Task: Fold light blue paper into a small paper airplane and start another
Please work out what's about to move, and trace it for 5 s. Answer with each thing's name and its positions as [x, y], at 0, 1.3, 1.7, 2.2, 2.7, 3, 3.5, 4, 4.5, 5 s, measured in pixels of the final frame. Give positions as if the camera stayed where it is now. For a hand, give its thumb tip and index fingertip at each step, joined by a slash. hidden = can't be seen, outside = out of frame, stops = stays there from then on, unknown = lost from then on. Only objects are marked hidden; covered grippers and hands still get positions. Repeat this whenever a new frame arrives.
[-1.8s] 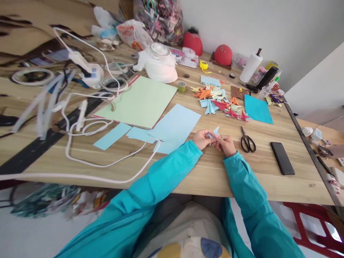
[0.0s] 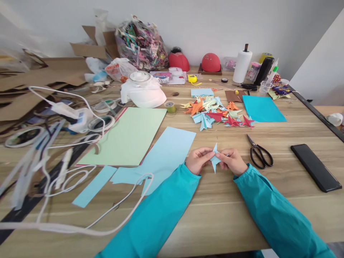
light blue folded paper airplane: [215, 158] [211, 160] [211, 160] [211, 159] [214, 150] [214, 151] [214, 154] [212, 149] [212, 150] [209, 148]
left hand: [216, 152]/[214, 151] [214, 151]/[210, 156] [215, 152]/[213, 156] [212, 150]/[210, 157] [216, 157]/[211, 140] [217, 157]/[217, 151] [219, 160]/[218, 153] [214, 155]/[214, 151] stops
right hand: [215, 154]/[221, 166] [213, 155]/[217, 161] [213, 154]/[216, 160] [214, 153]/[220, 160] [222, 144]/[224, 153] [220, 146]/[222, 154] [219, 149]/[220, 151] [221, 147]/[220, 144] [216, 151]/[218, 149] [215, 153]/[217, 154]

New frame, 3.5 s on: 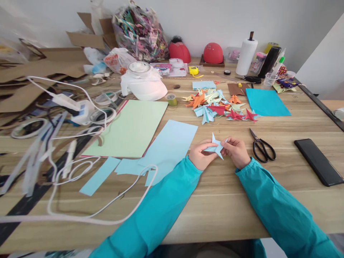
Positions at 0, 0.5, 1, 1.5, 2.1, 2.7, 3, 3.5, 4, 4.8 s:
light blue folded paper airplane: [216, 147] [214, 143] [214, 143] [211, 141] [212, 143] [211, 144] [210, 144] [214, 147] [216, 151] [216, 151]
left hand: [220, 153]/[220, 147] [216, 148]/[216, 145] [216, 148]/[216, 145] [217, 146]/[214, 145] [215, 144]/[211, 144] [216, 144]/[211, 141] [215, 143]/[211, 142] [218, 146]/[214, 145] [223, 154]/[217, 148] [221, 150]/[218, 148]
right hand: [221, 142]/[222, 145] [223, 141]/[222, 137] [218, 145]/[220, 143] [217, 146]/[219, 147] [220, 142]/[219, 148] [214, 149]/[215, 149] [214, 151]/[215, 151] [216, 148]/[216, 148] [218, 148]/[218, 147] [218, 148]/[221, 147]

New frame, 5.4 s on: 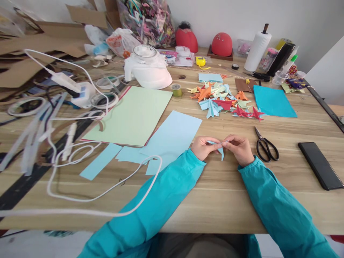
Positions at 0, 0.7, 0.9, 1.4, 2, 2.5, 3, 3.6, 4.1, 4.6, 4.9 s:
left hand: [225, 146]/[222, 145] [228, 149]/[222, 148] [228, 150]/[222, 150] [225, 142]/[222, 147] [225, 145]/[220, 144] [223, 140]/[220, 145] [220, 137]/[220, 143] [219, 135]/[217, 146] [219, 136]/[218, 145] [224, 144]/[218, 148] [223, 143]/[214, 148]
right hand: [222, 145]/[225, 144] [222, 142]/[226, 150] [221, 142]/[228, 155] [222, 141]/[228, 154] [220, 146]/[225, 150] [219, 147]/[222, 157] [221, 144]/[224, 158] [219, 146]/[223, 158] [220, 145]/[223, 157] [219, 147]/[222, 159] [218, 147]/[225, 158]

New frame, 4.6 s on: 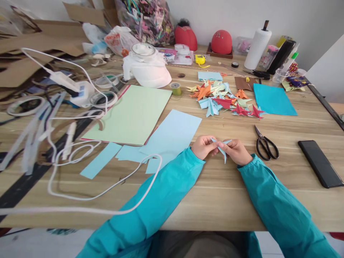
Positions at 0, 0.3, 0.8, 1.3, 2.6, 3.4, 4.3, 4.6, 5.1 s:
left hand: [223, 142]/[218, 147] [223, 141]/[214, 147] [219, 134]/[214, 144] [212, 128]/[213, 139] [226, 150]/[222, 148] [222, 143]/[220, 144] [225, 146]/[219, 149] stops
right hand: [219, 146]/[222, 157] [218, 145]/[225, 156] [219, 144]/[225, 157] [219, 145]/[225, 157] [224, 139]/[224, 157] [219, 145]/[224, 158] [217, 151]/[220, 159] [217, 151]/[223, 160] [215, 155]/[228, 161]

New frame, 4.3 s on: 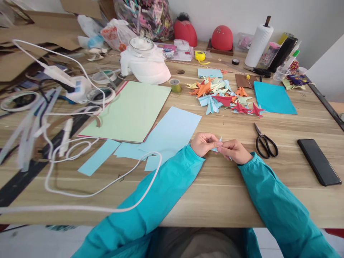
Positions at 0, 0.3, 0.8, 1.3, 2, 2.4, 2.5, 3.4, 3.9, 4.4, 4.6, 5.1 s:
light blue folded paper airplane: [220, 145] [220, 146] [217, 149] [217, 146] [219, 144] [222, 140] [223, 143] [221, 138] [219, 136] [214, 134] stops
left hand: [225, 144]/[219, 146] [226, 144]/[221, 144] [225, 142]/[220, 146] [223, 136]/[218, 143] [224, 138]/[219, 143] [224, 139]/[220, 143] [224, 139]/[219, 143] [214, 127]/[204, 141] [224, 138]/[221, 143] stops
right hand: [217, 149]/[219, 157] [217, 149]/[223, 157] [215, 152]/[227, 159] [215, 152]/[228, 158] [217, 148]/[220, 156] [221, 142]/[226, 154] [224, 137]/[226, 153] [223, 139]/[228, 151] [226, 135]/[222, 151] [219, 141]/[219, 150] stops

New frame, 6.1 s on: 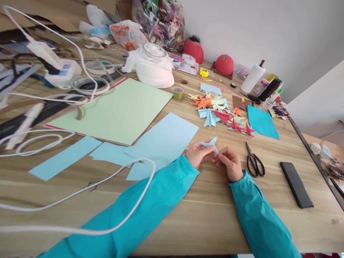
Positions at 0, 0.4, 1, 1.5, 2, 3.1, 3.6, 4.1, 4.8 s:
light blue folded paper airplane: [212, 144] [213, 146] [214, 148] [215, 149] [217, 150] stops
left hand: [217, 146]/[216, 144] [216, 146]/[215, 144] [217, 153]/[214, 148] [216, 156]/[215, 153] [221, 155]/[216, 154] [218, 157]/[217, 154] [216, 154]/[214, 151] [218, 154]/[217, 151] [219, 155]/[218, 153]
right hand: [217, 154]/[218, 157] [218, 154]/[218, 153] [219, 156]/[219, 148] [217, 156]/[216, 154] [218, 155]/[219, 153] [218, 156]/[220, 155] [217, 156]/[218, 153] [218, 155]/[221, 154] [219, 156]/[221, 154]

